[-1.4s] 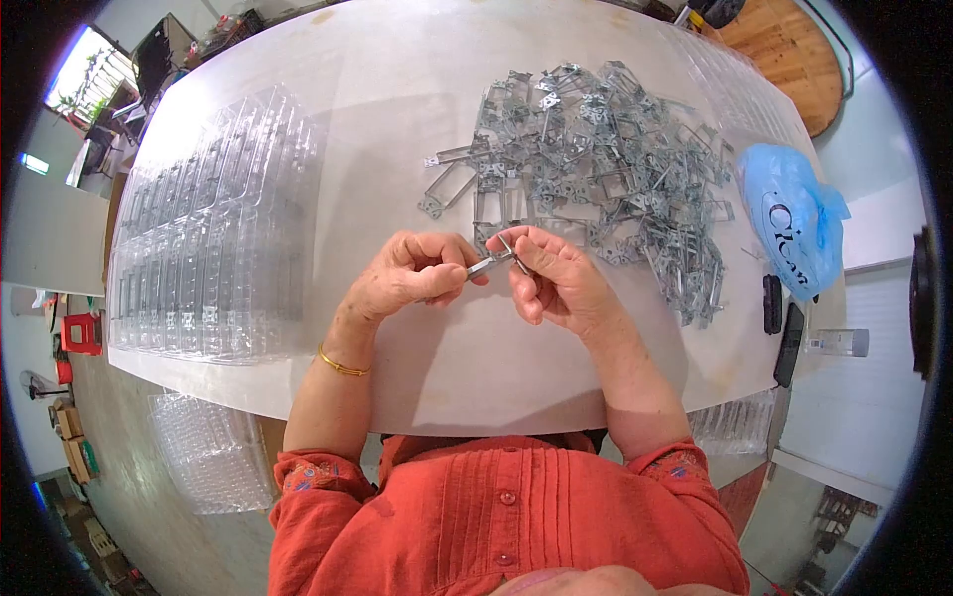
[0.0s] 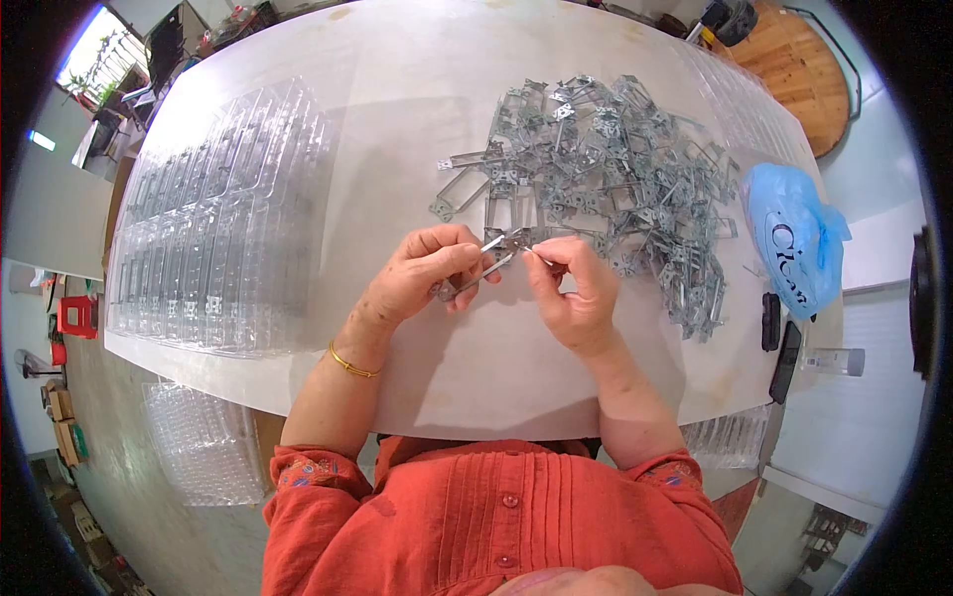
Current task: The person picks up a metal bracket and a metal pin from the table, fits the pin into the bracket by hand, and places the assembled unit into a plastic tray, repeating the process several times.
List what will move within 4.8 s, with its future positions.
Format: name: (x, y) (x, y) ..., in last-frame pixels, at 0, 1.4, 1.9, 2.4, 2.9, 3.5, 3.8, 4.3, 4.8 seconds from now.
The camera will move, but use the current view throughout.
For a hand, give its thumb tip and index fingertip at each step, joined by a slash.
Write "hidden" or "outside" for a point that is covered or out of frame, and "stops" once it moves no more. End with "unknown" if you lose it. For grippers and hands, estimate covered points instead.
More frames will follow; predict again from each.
metal bracket: (479, 264) (482, 238) (479, 275) (479, 275) (485, 276) (472, 272) (475, 268) (490, 269) (497, 298)
thin metal pin: (533, 253) (518, 249) (527, 239) (519, 249) (516, 257) (536, 240) (516, 250) (516, 256) (530, 293)
left hand: (473, 244)/(476, 269) (469, 255)/(493, 209) (474, 251)/(500, 250) (489, 267)/(503, 263) (499, 287)/(496, 271) (487, 260)/(505, 267) (479, 250)/(501, 262) (487, 267)/(490, 275) (498, 305)/(502, 304)
right hand: (532, 255)/(542, 255) (539, 242)/(527, 254) (537, 249)/(535, 249) (530, 262)/(530, 265) (524, 263)/(521, 259) (548, 240)/(545, 245) (527, 255)/(527, 260) (528, 254)/(522, 254) (526, 256)/(523, 273)

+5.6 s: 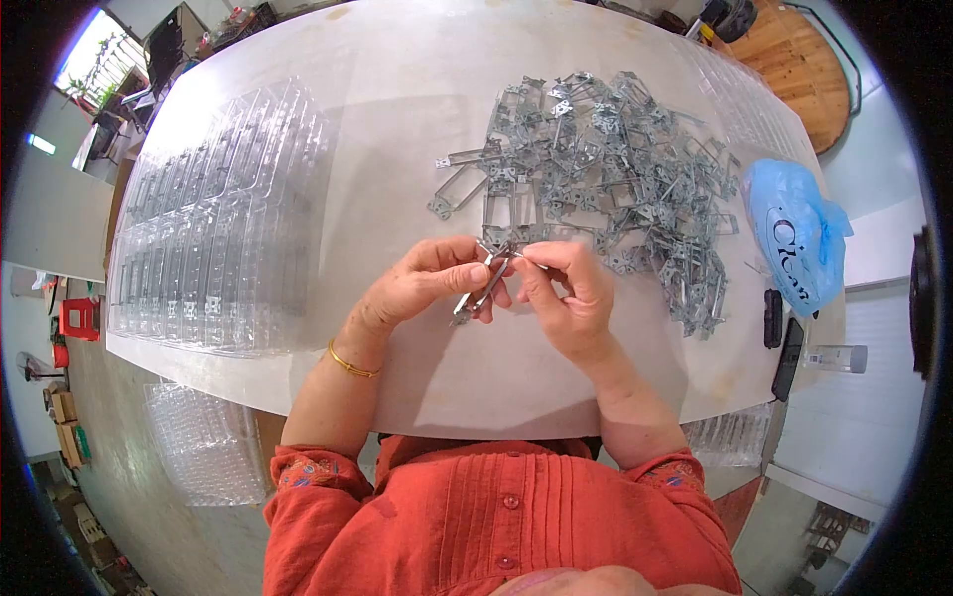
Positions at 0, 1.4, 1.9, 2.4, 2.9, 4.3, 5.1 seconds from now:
metal bracket: (482, 282) (495, 260) (506, 244) (523, 248) (490, 228) (225, 304) hidden
thin metal pin: (527, 259) (535, 249) (529, 235) (533, 242) (548, 238) (508, 253) (494, 261)
left hand: (485, 267)/(508, 272) (504, 275)/(491, 246) (488, 270)/(489, 265) (499, 286)/(506, 274) (487, 256)/(486, 248) (215, 303)/(223, 298) (323, 320)/(324, 309)
right hand: (524, 265)/(533, 258) (528, 254)/(539, 246) (544, 240)/(539, 236) (542, 242)/(542, 240) (559, 230)/(555, 229) (509, 256)/(514, 258) (503, 267)/(510, 262)

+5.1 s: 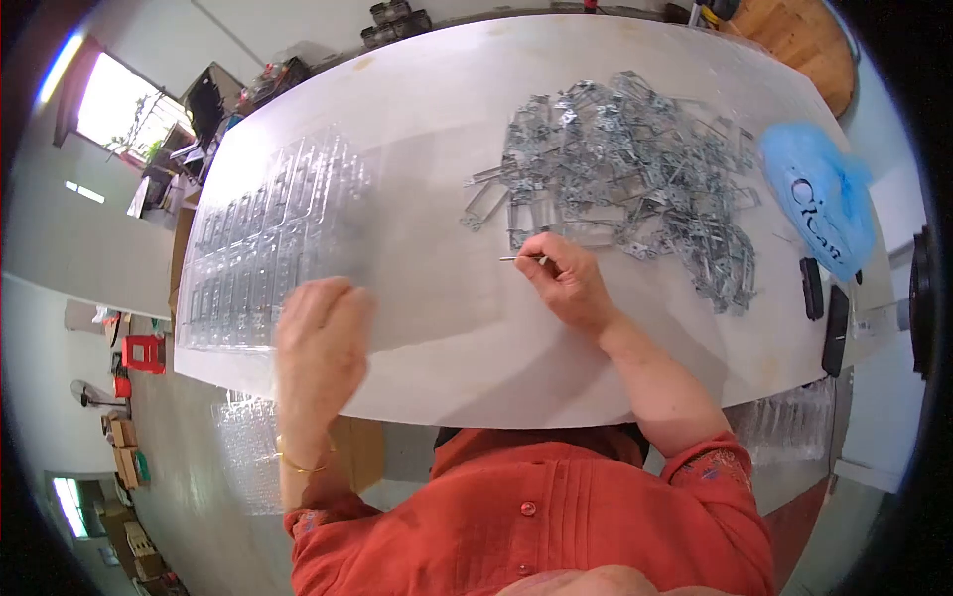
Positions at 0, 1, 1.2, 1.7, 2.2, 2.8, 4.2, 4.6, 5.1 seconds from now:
thin metal pin: (515, 258) (505, 286) (507, 284) (512, 267) (562, 214) (557, 210) (554, 228) (550, 227) (567, 238)
metal bracket: hidden (515, 128) (516, 116) (506, 190) (526, 242) (522, 261) (528, 236) (531, 243) (546, 254)
left hand: (365, 307)/(365, 297) (516, 131)/(498, 140) (513, 124)/(507, 128) (497, 201)/(495, 195) (539, 270)/(535, 226) (522, 227)/(530, 241) (521, 244)/(515, 257) (530, 255)/(521, 264) (535, 276)/(527, 282)
right hand: (524, 262)/(530, 257) (517, 290)/(528, 284) (518, 289)/(528, 284) (527, 284)/(531, 275) (561, 230)/(567, 222) (560, 217)/(563, 210) (565, 234)/(567, 234) (560, 229)/(559, 233) (567, 224)/(569, 236)

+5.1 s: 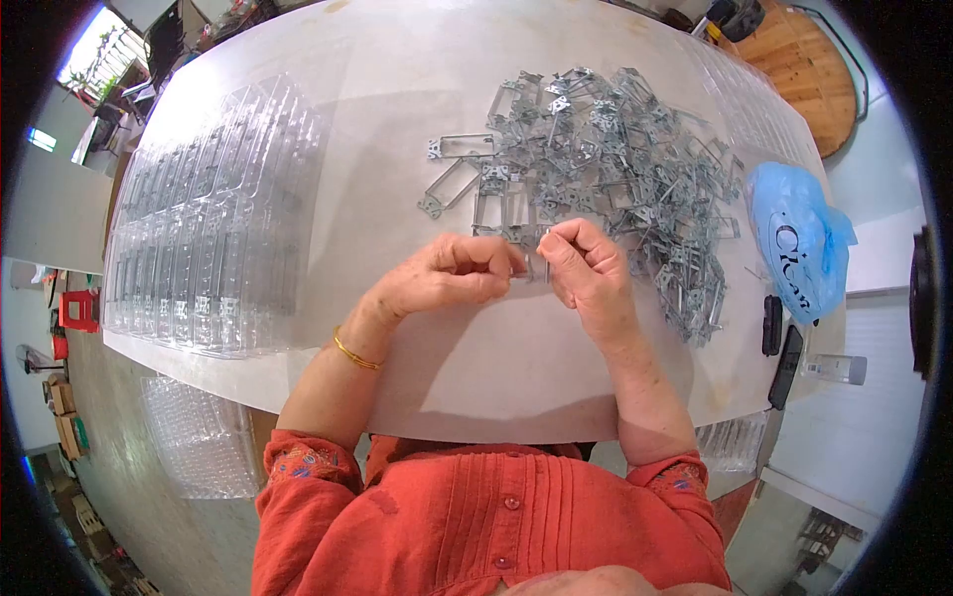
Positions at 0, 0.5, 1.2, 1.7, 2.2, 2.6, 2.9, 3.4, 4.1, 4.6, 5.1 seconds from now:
thin metal pin: (548, 253) (538, 229) (536, 235) (542, 262) (559, 240) (539, 241) (528, 248) (534, 239) (532, 229) (532, 238) (529, 239)
metal bracket: (521, 268) (479, 243) (481, 244) (501, 261) (486, 252) (491, 250) (497, 260) (495, 260) (489, 225) (489, 264) (484, 265)
left hand: (505, 292)/(495, 297) (477, 227)/(473, 244) (482, 235)/(474, 251) (491, 256)/(487, 271) (487, 244)/(483, 259) (489, 240)/(484, 254) (496, 254)/(501, 265) (496, 244)/(495, 259) (480, 245)/(509, 206) (491, 236)/(522, 262) (503, 243)/(515, 265)
right hand: (552, 238)/(550, 251) (558, 229)/(555, 235) (543, 246)/(540, 247) (550, 237)/(536, 252) (580, 225)/(577, 233) (548, 249)/(559, 250) (539, 250)/(547, 265) (548, 247)/(552, 252) (548, 239)/(537, 248) (547, 250)/(543, 255) (545, 254)/(541, 261)

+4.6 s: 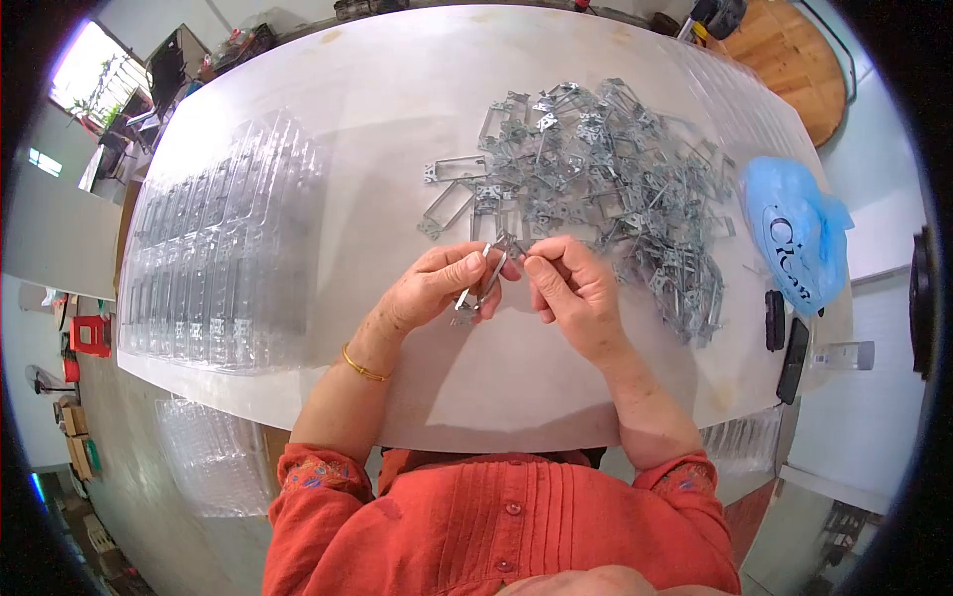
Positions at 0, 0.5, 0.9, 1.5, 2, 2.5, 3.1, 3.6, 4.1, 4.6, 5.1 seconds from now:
thin metal pin: (521, 252) (519, 253) (519, 255) (516, 269) (555, 243) (530, 248) (519, 271) (532, 277) (551, 269) (525, 263) (533, 267)
metal bracket: (482, 279) (478, 281) (481, 282) (504, 288) (489, 300) (487, 283) (492, 293) (490, 303) (497, 316) (488, 294) (483, 284)
left hand: (481, 252)/(515, 275) (493, 258)/(509, 279) (496, 262)/(505, 283) (513, 298)/(508, 298) (506, 284)/(521, 307) (487, 260)/(516, 282) (502, 283)/(518, 290) (507, 297)/(518, 307) (515, 309)/(522, 326) (497, 268)/(518, 293) (501, 274)/(510, 278)
right hand: (536, 262)/(533, 267) (534, 266)/(532, 273) (534, 267)/(534, 276) (527, 271)/(521, 272) (569, 236)/(567, 238) (546, 258)/(553, 254) (529, 265)/(542, 279) (541, 259)/(529, 281) (548, 249)/(547, 264) (535, 270)/(546, 265) (547, 280)/(559, 276)

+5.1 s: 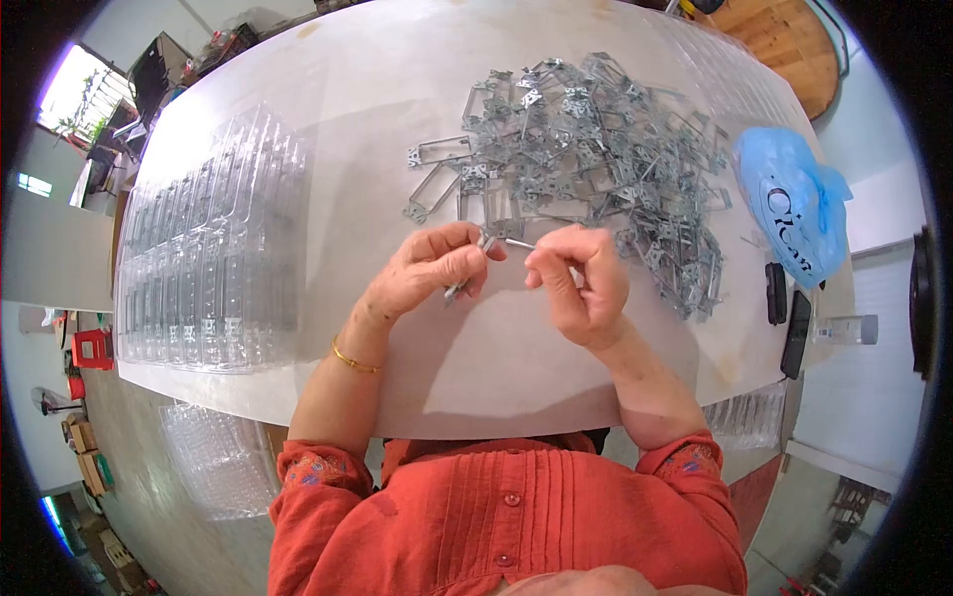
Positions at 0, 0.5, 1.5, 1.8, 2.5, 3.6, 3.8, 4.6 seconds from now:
thin metal pin: (520, 244) (541, 212) (533, 241) (516, 257) (466, 299) (419, 300) stops
metal bracket: (471, 265) (520, 310) (506, 318) (475, 320) (418, 332) (177, 279) (196, 211) (224, 187)
left hand: (487, 254)/(499, 258) (519, 329)/(513, 295) (472, 322)/(477, 309) (458, 355)/(461, 348) (419, 377)/(416, 369) (174, 284)/(171, 273) (193, 205)/(194, 201) (229, 191)/(227, 187)
right hand: (535, 258)/(548, 253) (564, 210)/(567, 213) (547, 220)/(552, 227) (530, 231)/(536, 237) (466, 275)/(474, 276) (414, 309)/(420, 301) stops

